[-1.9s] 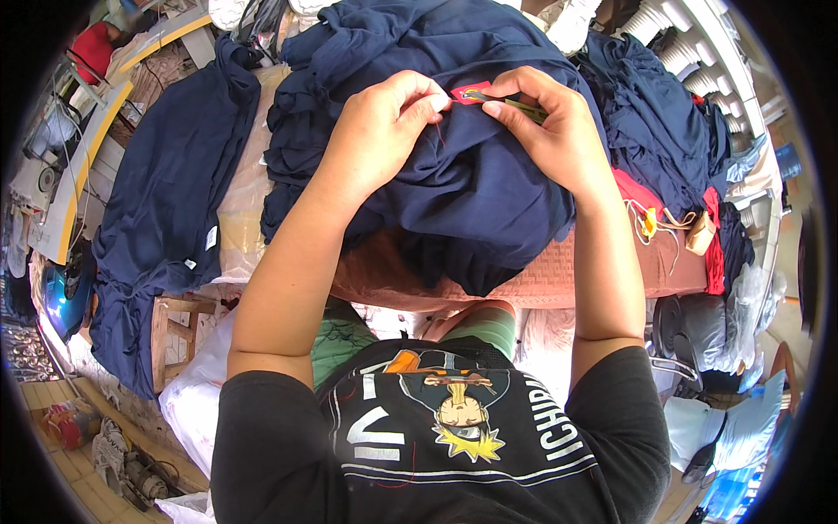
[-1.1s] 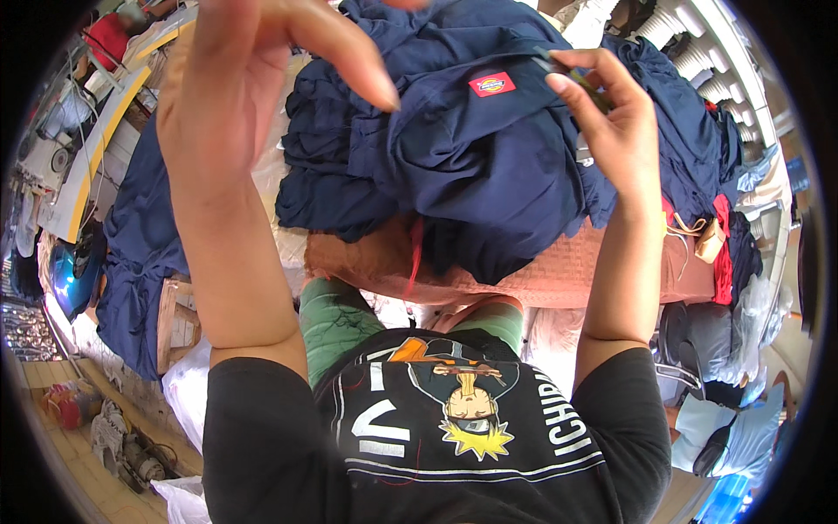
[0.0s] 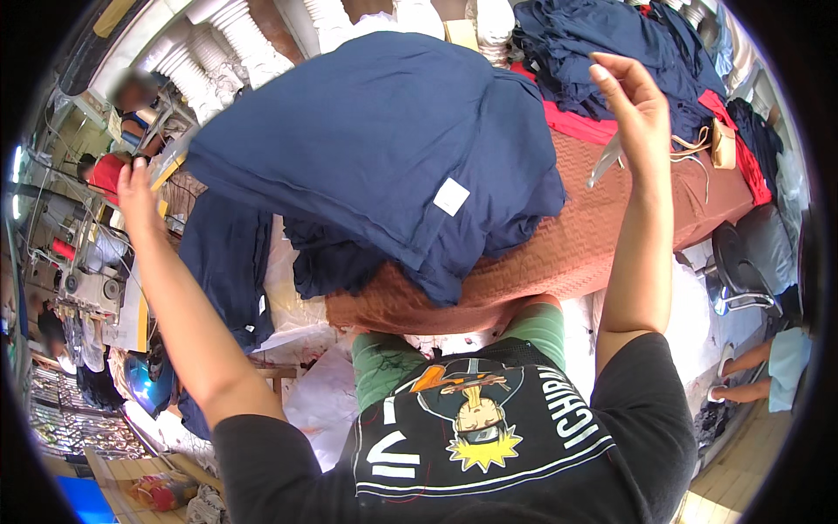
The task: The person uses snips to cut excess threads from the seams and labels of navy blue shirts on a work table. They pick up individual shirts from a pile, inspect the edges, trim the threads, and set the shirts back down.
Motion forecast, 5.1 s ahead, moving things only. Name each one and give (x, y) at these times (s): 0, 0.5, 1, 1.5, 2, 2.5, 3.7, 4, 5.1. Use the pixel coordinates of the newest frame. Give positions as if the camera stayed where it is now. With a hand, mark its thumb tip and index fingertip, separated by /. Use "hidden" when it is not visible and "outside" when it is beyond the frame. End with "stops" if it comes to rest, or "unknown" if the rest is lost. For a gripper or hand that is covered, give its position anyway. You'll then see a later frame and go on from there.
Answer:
yellow-handled thread snips: (605, 72) (471, 63) (516, 58) (599, 60) (516, 154) (520, 179) (511, 214) (520, 218) (527, 198)
navy blue shirt: (386, 151) (401, 151) (400, 148) (402, 164) (415, 176) (415, 176) (442, 181) (444, 168) (435, 184)
left hand: (144, 157)/(136, 164) (332, 204)/(330, 195) (421, 235)/(409, 206) (157, 244)/(145, 221) (417, 193)/(419, 166) (461, 268)/(463, 264) (430, 189)/(445, 166) (466, 215)/(494, 187) (491, 181)/(480, 179)
right hand: (588, 69)/(590, 57) (463, 73)/(464, 52) (461, 50)/(471, 66) (561, 74)/(586, 88) (485, 161)/(484, 152) (486, 191)/(482, 192) (481, 220)/(473, 228) (490, 222)/(482, 229) (520, 201)/(520, 190)

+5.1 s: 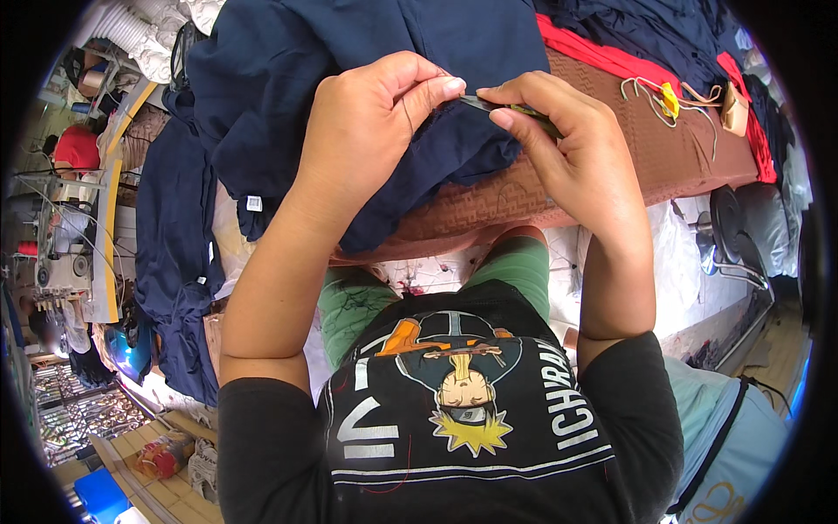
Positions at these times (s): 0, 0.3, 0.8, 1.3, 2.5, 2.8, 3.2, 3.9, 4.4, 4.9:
yellow-handled thread snips: (511, 111) (514, 109) (502, 111) (544, 102) (509, 110) (485, 122) (510, 114) (479, 152) stops
navy blue shirt: (380, 92) (378, 92) (378, 92) (374, 95) (379, 77) (372, 73) (384, 105) stops
left hand: (459, 86)/(445, 85) (452, 84)/(445, 86) (456, 86)/(445, 86) (350, 248)/(389, 207) (434, 85)/(437, 83) (435, 90)/(442, 84) (394, 176)/(416, 156) (435, 183)/(433, 172) stops
right hand: (500, 114)/(501, 101) (504, 113)/(505, 101) (495, 115)/(500, 101) (524, 119)/(529, 98) (490, 119)/(500, 104) (467, 131)/(481, 116) (494, 122)/(504, 111) (468, 165)/(480, 147) stops

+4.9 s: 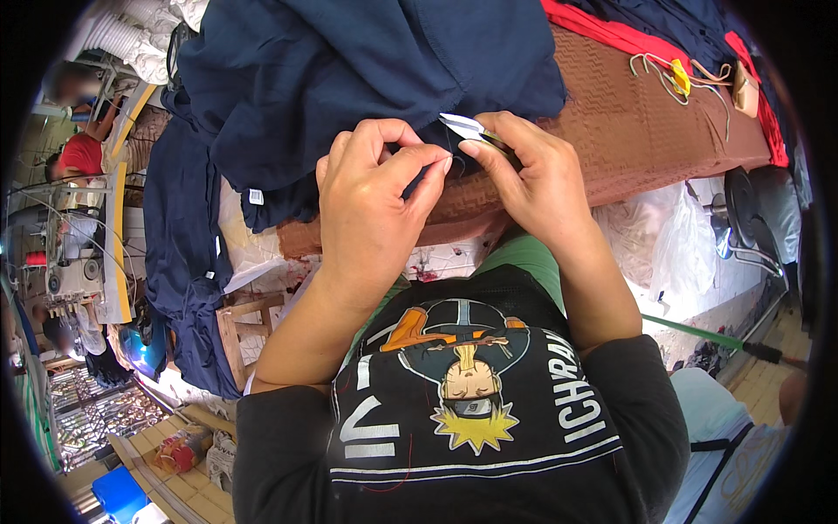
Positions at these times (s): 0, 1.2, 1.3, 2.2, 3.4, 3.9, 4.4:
yellow-handled thread snips: (477, 132) (457, 99) (459, 100) (557, 47) (466, 21) (506, 44) (519, 54)
navy blue shirt: (380, 85) (367, 57) (368, 58) (357, 98) (377, 90) (366, 59) (369, 51)
left hand: (441, 168)/(437, 155) (321, 84)/(338, 85) (321, 84)/(338, 87) (347, 192)/(334, 174) (390, 43)/(398, 20) (420, 152)/(417, 135) (442, 106)/(441, 63)
right hand: (467, 146)/(481, 129) (441, 116)/(454, 98) (442, 117)/(457, 98) (537, 75)/(552, 45) (421, 36)/(437, 63) (479, 27)/(481, 59) (487, 32)/(489, 67)

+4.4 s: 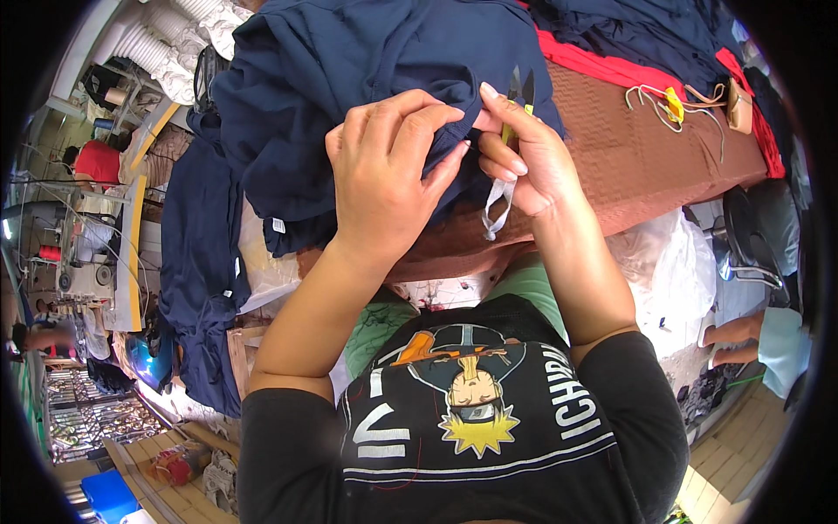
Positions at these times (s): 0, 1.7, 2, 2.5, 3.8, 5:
yellow-handled thread snips: (519, 102) (483, 137) (502, 133) (466, 136) (621, 84) (702, 211)
left hand: (453, 149)/(453, 113) (448, 148)/(444, 115) (421, 134)/(415, 97) (415, 137)/(408, 99) (226, 327)/(245, 289) (282, 343)/(296, 286)
right hand: (492, 83)/(493, 114) (475, 150)/(486, 129) (473, 152)/(487, 116) (439, 151)/(450, 123) (588, 59)/(581, 72) (680, 214)/(667, 218)

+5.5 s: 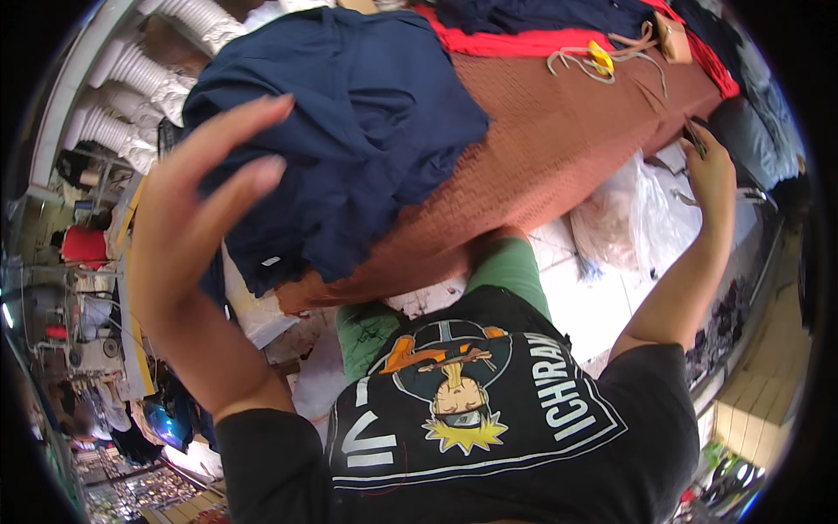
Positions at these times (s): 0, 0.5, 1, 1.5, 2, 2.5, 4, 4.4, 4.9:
yellow-handled thread snips: (695, 140) (548, 87) (377, 101) hidden (524, 22) (406, 52) (351, 73) (358, 75) (361, 66)
navy blue shirt: (347, 138) (348, 117) (312, 126) (249, 103) (346, 162) (346, 162) (353, 161) (353, 164) (337, 181)
left hand: (283, 163)/(286, 103) outside (321, 155)/(292, 113) (103, 133)/(87, 152) (244, 247)/(231, 206) (273, 121)/(267, 104) (285, 77)/(301, 78) (258, 101)/(292, 106) (233, 198)/(221, 189)
right hand: (683, 145)/(690, 127) (514, 90)/(510, 70) (336, 128)/(355, 129) unknown

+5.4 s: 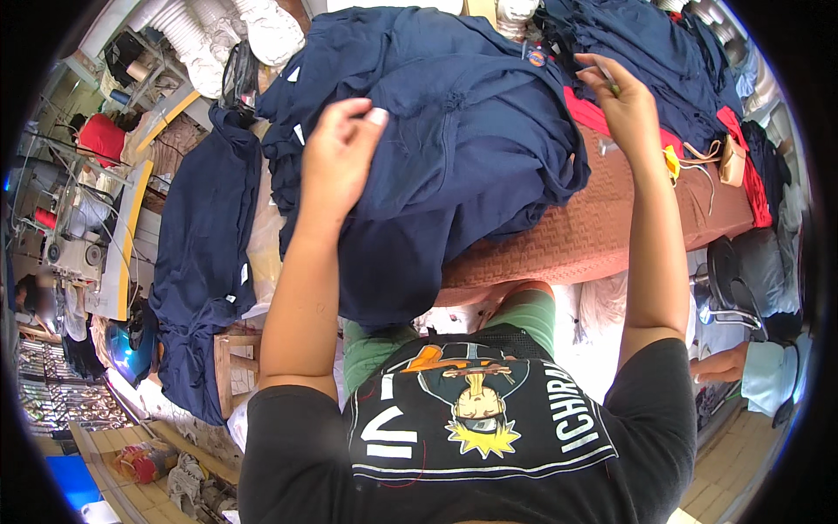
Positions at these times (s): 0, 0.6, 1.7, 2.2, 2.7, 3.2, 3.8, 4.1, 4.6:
yellow-handled thread snips: (605, 79) (512, 98) (527, 131) (524, 131) (528, 148) (527, 148) (522, 169) (527, 174) (545, 181)
navy blue shirt: (445, 170) (446, 177) (445, 189) (450, 189) (447, 193) stops
left hand: (378, 110)/(364, 107) (465, 126)/(458, 86) (463, 123)/(461, 109) (474, 140)/(464, 134) (480, 139)/(473, 144) (483, 141)/(477, 144) (484, 178)/(478, 140) (481, 164)/(480, 144) (496, 155)/(483, 156)
right hand: (583, 69)/(579, 60) (477, 103)/(477, 95) (488, 136)/(490, 120) (495, 136)/(500, 121) (516, 153)/(525, 144) (508, 155)/(517, 144) (495, 182)/(491, 181) (493, 172)/(494, 158) (517, 193)/(524, 172)

